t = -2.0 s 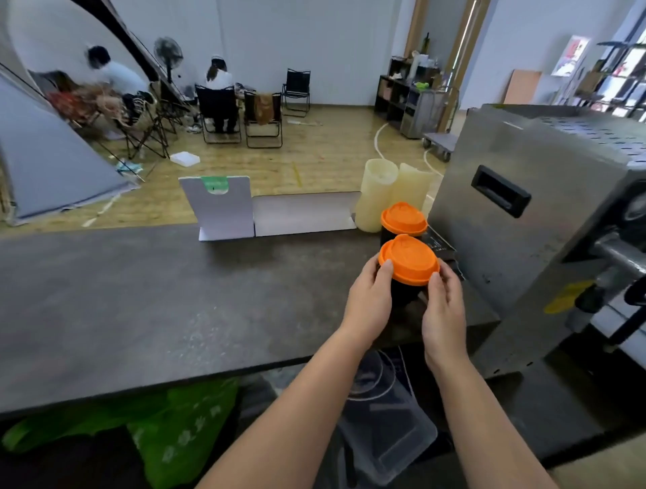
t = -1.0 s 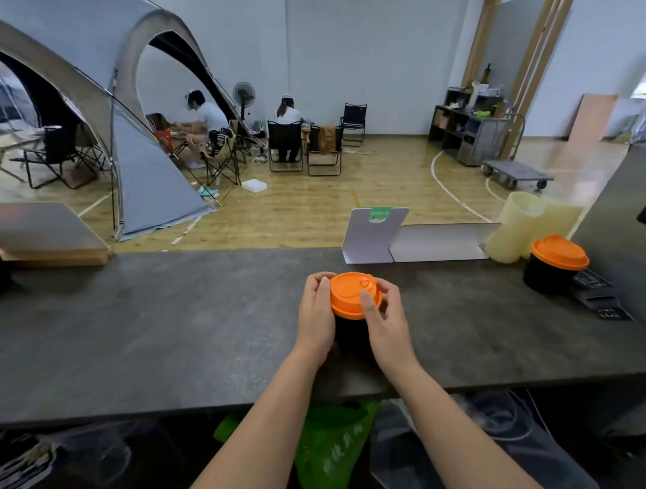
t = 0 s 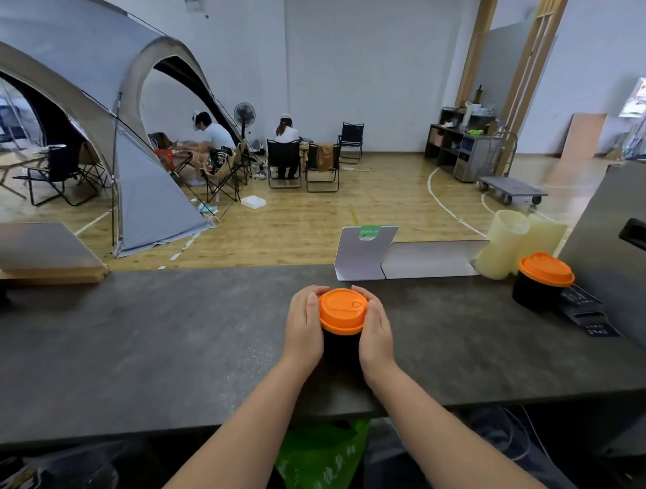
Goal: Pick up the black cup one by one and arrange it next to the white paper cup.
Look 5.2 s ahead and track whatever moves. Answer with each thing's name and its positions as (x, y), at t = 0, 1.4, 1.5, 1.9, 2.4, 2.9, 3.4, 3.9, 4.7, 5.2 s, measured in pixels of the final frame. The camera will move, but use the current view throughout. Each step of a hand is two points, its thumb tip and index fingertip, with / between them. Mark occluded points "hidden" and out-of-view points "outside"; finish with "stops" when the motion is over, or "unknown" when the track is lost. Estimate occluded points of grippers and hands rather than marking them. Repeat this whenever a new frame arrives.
black cup with orange lid: (342, 323) (331, 328) (330, 329) (332, 329) (332, 326) (331, 327) (331, 325) (320, 332) (71, 369) outside
left hand: (311, 292)/(327, 290) (310, 303)/(327, 295) (309, 298)/(323, 293) (321, 308)/(320, 291) (325, 305)/(322, 291) (326, 303)/(322, 291) (304, 306)/(317, 292) (308, 324)/(293, 294) (39, 376)/(31, 355) outside
right hand: (369, 300)/(352, 290) (342, 310)/(339, 298) (343, 307)/(338, 299) (342, 311)/(338, 290) (339, 307)/(335, 294) (337, 309)/(334, 297) (354, 304)/(340, 293) (354, 300)/(339, 301) (113, 328)/(82, 326) outside

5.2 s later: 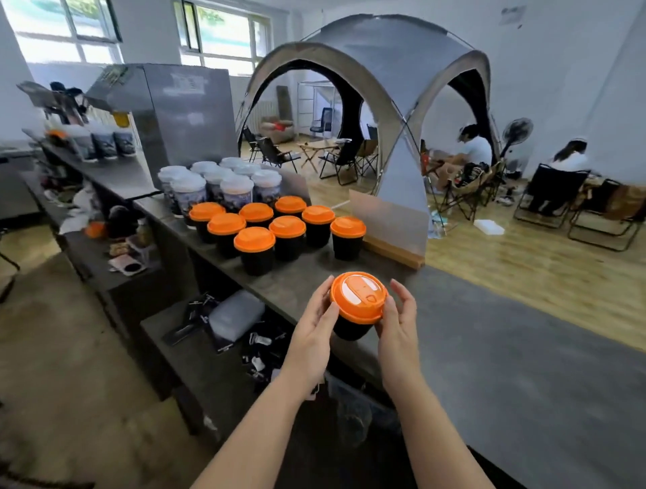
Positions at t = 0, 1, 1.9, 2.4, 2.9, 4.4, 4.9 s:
black cup with orange lid: (356, 305) (319, 250) stops
left hand: (342, 303)/(336, 277) (324, 261)/(310, 239) (301, 262)/(309, 256) (483, 368)/(507, 375) outside outside outside
right hand: (387, 295)/(385, 280) (339, 243)/(340, 241) (392, 288)/(386, 278) outside/(644, 441) unknown

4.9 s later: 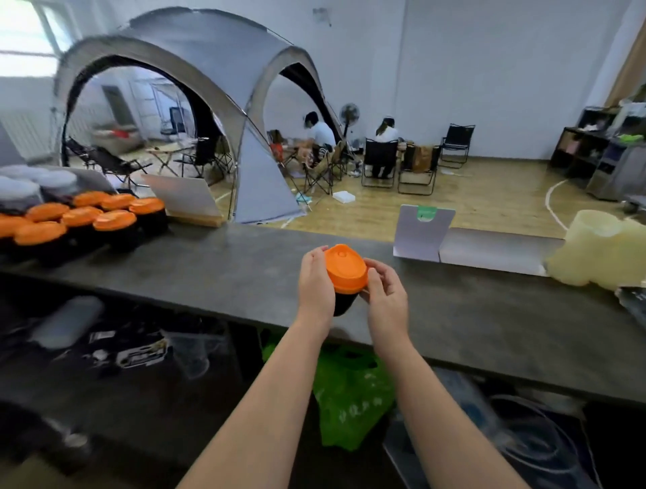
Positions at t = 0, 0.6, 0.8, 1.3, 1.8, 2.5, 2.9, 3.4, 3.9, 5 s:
black cup with orange lid: (344, 278) (272, 262) (268, 264) (265, 261) (265, 262) (261, 264) (260, 261) (259, 262) (256, 262) (262, 261)
left hand: (319, 248)/(329, 246) (259, 240)/(257, 239) (257, 244)/(265, 242) (245, 245)/(261, 240) (245, 248)/(260, 240) (240, 243)/(256, 241) (241, 244)/(258, 238) (238, 241)/(249, 238) (248, 249)/(256, 239) (244, 236)/(255, 233)
right hand: (371, 269)/(360, 263) (294, 248)/(284, 240) (289, 256)/(280, 248) (285, 252)/(277, 246) (286, 255)/(279, 249) (275, 254)/(266, 240) (272, 253)/(266, 240) (274, 241)/(269, 245) (261, 245)/(264, 243) (279, 246)/(275, 243)

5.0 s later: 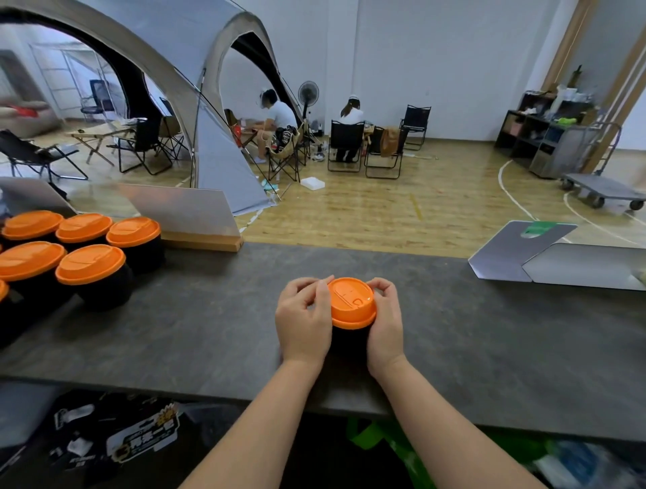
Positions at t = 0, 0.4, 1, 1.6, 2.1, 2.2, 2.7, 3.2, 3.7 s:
black cup with orange lid: (349, 314) (351, 312) (356, 311) (355, 311) (359, 316) (360, 317) (316, 313) (62, 323) (29, 320)
left hand: (321, 280)/(334, 273) (328, 300)/(329, 279) (372, 318)/(343, 272) (371, 317)/(343, 273) (347, 313)/(324, 285) (340, 312)/(324, 286) (297, 311)/(291, 296) (15, 323)/(24, 302) outside
right hand: (371, 290)/(363, 286) (373, 292)/(353, 284) (372, 282)/(350, 281) (376, 284)/(354, 279) (381, 287)/(364, 279) (381, 290)/(367, 280) (346, 293)/(328, 286) (101, 300)/(97, 289) (62, 302)/(74, 294)

